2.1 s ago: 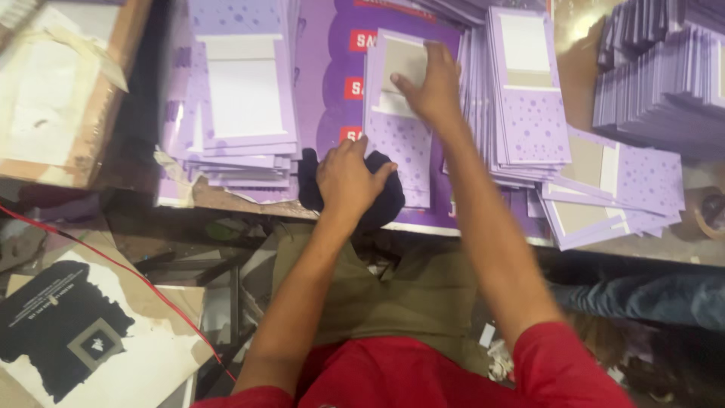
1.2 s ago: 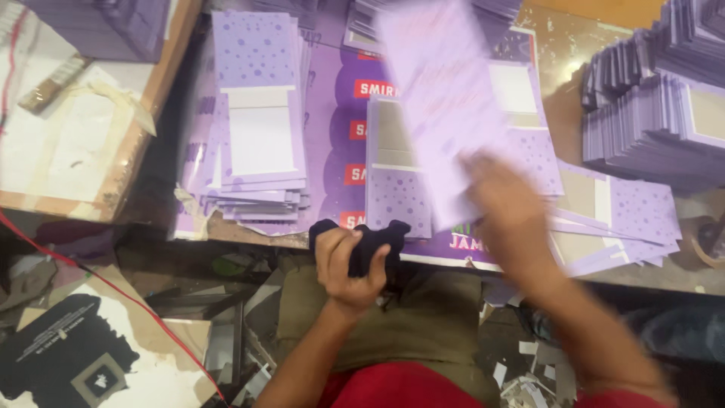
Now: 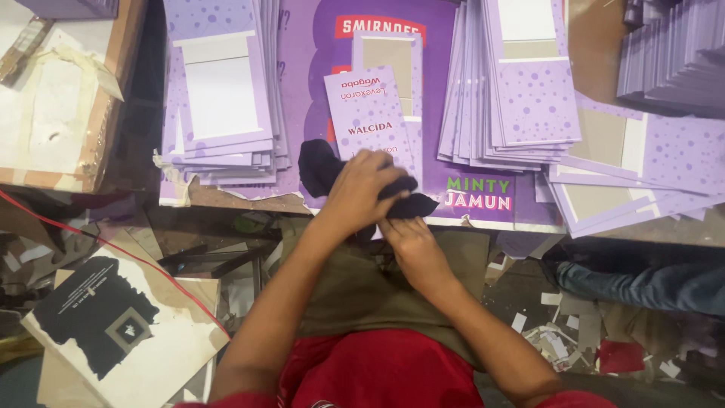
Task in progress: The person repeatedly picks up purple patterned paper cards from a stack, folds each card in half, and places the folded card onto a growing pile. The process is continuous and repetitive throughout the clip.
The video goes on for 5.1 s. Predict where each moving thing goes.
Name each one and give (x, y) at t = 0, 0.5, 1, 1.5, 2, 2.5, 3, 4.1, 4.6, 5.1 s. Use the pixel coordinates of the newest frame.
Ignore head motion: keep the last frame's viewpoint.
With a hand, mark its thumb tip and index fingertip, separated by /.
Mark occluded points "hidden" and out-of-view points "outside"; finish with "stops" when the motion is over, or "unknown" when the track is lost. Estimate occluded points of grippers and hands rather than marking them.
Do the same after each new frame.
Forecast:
black cloth: (357, 187) (331, 65) (312, 62) stops
purple dotted card: (372, 150) (385, 151) (404, 133) (375, 112) (383, 121) (382, 119) (384, 105) (379, 110) (382, 112) (404, 114)
left hand: (403, 194)/(402, 174) (360, 20)/(337, 11) (378, 79)/(327, 42) (368, 91)/(365, 64) (367, 110)/(365, 89) (362, 113)/(361, 75) (364, 105)/(365, 75) (370, 108)/(371, 86) (371, 107)/(370, 82) (394, 118)/(367, 76)
right hand: (397, 239)/(380, 217) (412, 236)/(391, 206) (450, 214)/(442, 198) (415, 153)/(426, 132) (407, 112)/(414, 96) (407, 101)/(413, 85) (402, 104)/(396, 98) (387, 108)/(387, 98) (416, 110)/(405, 105) (428, 120)/(422, 103)

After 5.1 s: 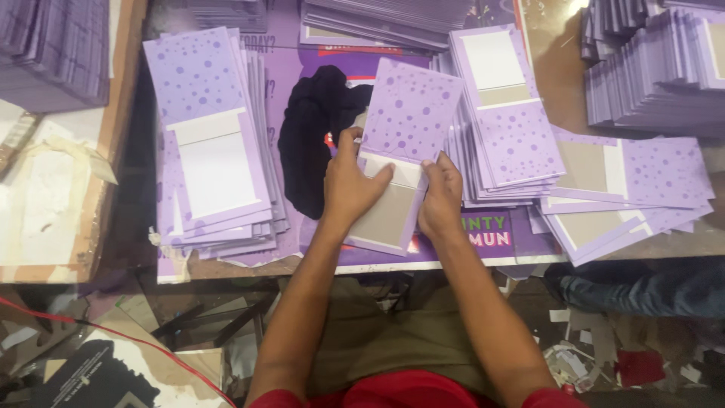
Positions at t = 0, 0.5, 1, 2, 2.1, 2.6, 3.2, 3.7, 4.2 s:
purple dotted card: (401, 159) (405, 164) (413, 175) (406, 189) (406, 190) (404, 188) (406, 188) (402, 190) (396, 185)
left hand: (392, 165)/(361, 128) (399, 177)/(368, 142) (402, 191)/(381, 154) (367, 192)/(362, 190) (363, 193)/(358, 193) (348, 199)/(351, 201) (331, 190)/(344, 186) (353, 196)/(352, 187) (347, 175)/(350, 163)
right hand: (424, 162)/(417, 146) (410, 186)/(411, 160) (418, 200)/(404, 179) (413, 217)/(404, 191) (412, 218)/(403, 193) (410, 225)/(397, 203) (412, 221)/(396, 203) (410, 222)/(398, 201) (419, 191)/(414, 166)

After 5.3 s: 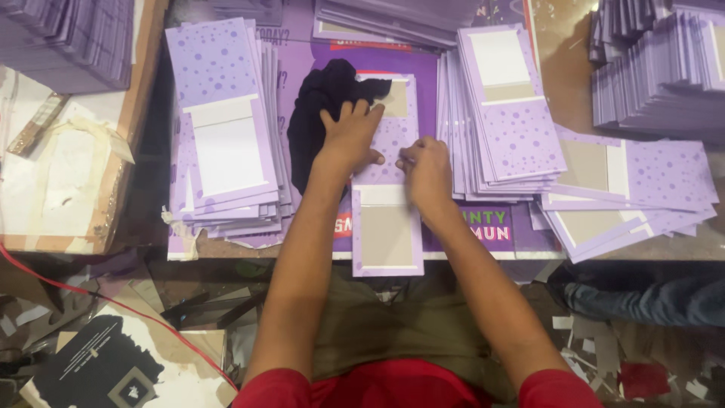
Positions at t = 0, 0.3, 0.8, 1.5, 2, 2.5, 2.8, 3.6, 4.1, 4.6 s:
purple dotted card: (385, 187) (388, 193) (402, 197) (401, 198) (415, 200) (411, 201) (410, 201) (406, 202) (397, 194) (325, 152)
left hand: (379, 164)/(380, 109) (385, 150)/(387, 123) (381, 143)/(373, 117) (375, 144)/(367, 127) (373, 144)/(368, 130) (373, 144)/(368, 131) (373, 146)/(369, 134) (373, 146)/(365, 128) (361, 141)/(354, 131) (265, 98)/(282, 137)
right hand: (403, 163)/(403, 155) (405, 165)/(401, 157) (413, 168)/(398, 148) (416, 152)/(413, 141) (369, 169)/(363, 162) (367, 175)/(356, 168) (417, 154)/(412, 143) (370, 192)/(367, 173) (398, 185)/(426, 150) (401, 173)/(414, 155)

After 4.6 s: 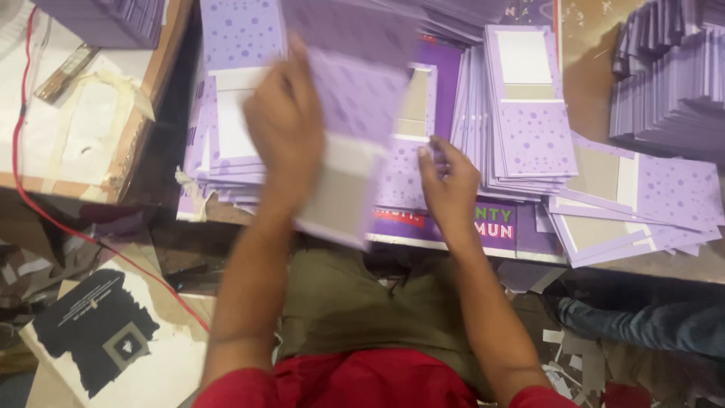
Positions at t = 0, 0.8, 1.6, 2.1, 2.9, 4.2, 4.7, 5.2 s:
purple dotted card: (346, 130) (268, 82) stops
purple dotted card: (410, 136) (400, 136) (405, 138) (413, 135) (418, 120) (413, 118) (412, 116) (430, 126)
left hand: (296, 64)/(307, 106) (401, 149)/(370, 139) (375, 149)/(367, 148) (402, 160)/(370, 152) (402, 164)/(394, 146) (398, 170)/(386, 146) (398, 168)/(387, 148) (386, 166)/(378, 139)
right hand: (418, 153)/(432, 137) (399, 168)/(429, 158) (418, 145)/(432, 163) (438, 126)/(446, 147) (414, 138)/(413, 135) (405, 144)/(413, 122) (409, 120)/(426, 103) (433, 114)/(439, 108)

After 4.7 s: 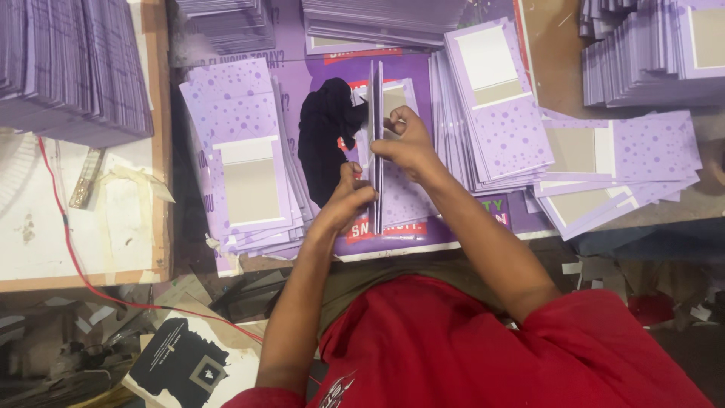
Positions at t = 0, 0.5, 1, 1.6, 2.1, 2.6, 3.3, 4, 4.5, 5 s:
black cloth: (327, 134) (327, 134) (327, 134) (342, 100) (367, 127) (364, 106) (335, 104) stops
purple dotted card: (376, 147) (395, 150) (435, 186) (404, 175) (407, 175) (407, 176) (414, 185) (402, 192) (401, 188) (397, 188)
left hand: (375, 193)/(363, 169) (362, 200)/(352, 168) (381, 194)/(412, 164) (356, 84)/(328, 71) (405, 94)/(398, 74) (384, 87)/(383, 63) (396, 158)/(384, 127) (385, 157)/(369, 115) (378, 156)/(368, 115) (378, 158)/(366, 117)
right hand: (376, 145)/(390, 123) (400, 126)/(406, 114) (490, 191)/(477, 181) (445, 221)/(440, 212) (444, 220)/(440, 215) (447, 221)/(442, 215) (450, 254)/(460, 225) (411, 165)/(413, 151) (363, 191)/(364, 174) (405, 155)/(406, 150)

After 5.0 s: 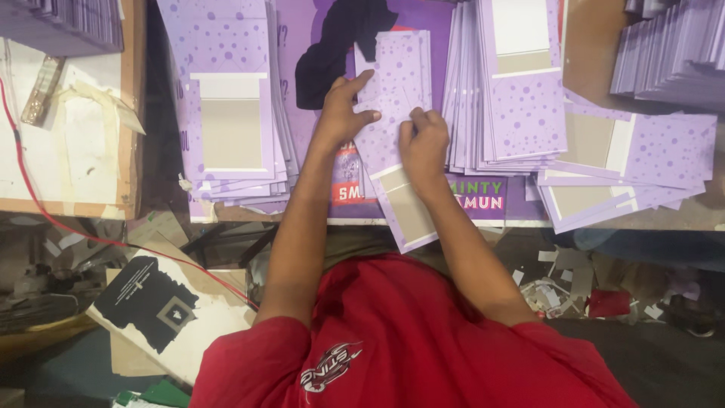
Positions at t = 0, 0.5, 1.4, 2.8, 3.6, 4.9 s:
left hand: (378, 123)/(371, 75) (372, 121)/(367, 74) (374, 135)/(360, 107) (381, 148)/(367, 145) stops
right hand: (409, 124)/(410, 118) (353, 155)/(350, 145) (389, 132)/(412, 114) (392, 186)/(390, 177) (390, 191)/(388, 175) (390, 180)/(393, 167)

